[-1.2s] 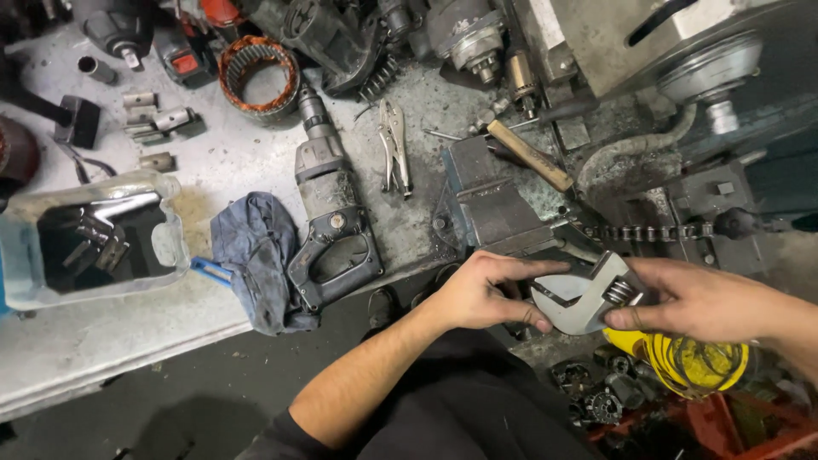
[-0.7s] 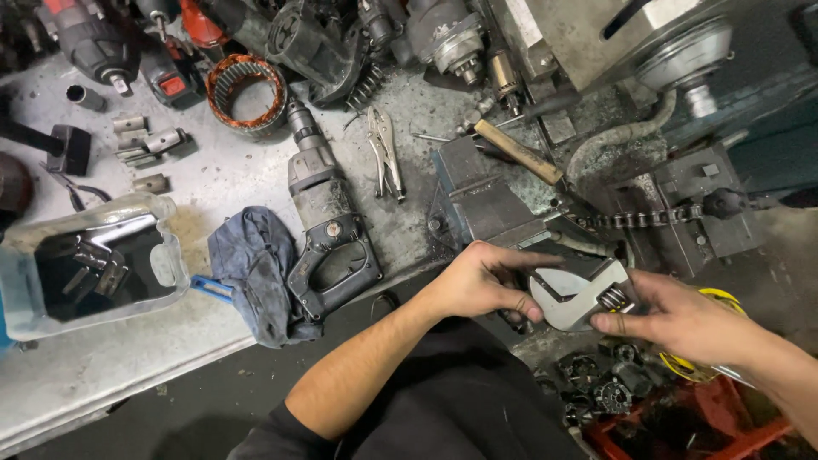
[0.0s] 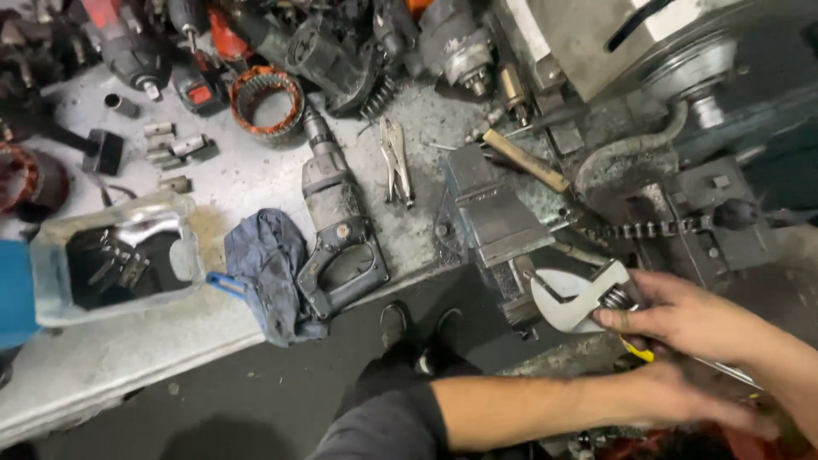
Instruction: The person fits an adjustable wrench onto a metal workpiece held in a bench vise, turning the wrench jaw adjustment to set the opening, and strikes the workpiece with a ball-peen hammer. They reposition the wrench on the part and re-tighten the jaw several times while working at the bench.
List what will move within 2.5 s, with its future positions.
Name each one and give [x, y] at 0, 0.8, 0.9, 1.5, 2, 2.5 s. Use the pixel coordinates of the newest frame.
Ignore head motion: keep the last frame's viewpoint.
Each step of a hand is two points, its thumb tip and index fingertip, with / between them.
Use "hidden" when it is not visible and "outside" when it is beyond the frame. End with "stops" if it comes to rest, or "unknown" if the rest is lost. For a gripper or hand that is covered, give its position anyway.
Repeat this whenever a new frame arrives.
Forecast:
large silver adjustable wrench: [634, 314] [609, 370] [597, 379] [511, 379] [447, 372] [404, 339]
left hand: [754, 441]/[763, 392] [677, 455]/[684, 455] outside [520, 437]/outside [424, 380]/[434, 425] [387, 341]/[373, 384]
right hand: [597, 313]/[589, 291] [582, 336]/[577, 337] [568, 338]/[565, 341] [518, 324]/[509, 324] [498, 328]/[488, 310] [540, 316]/[542, 295]

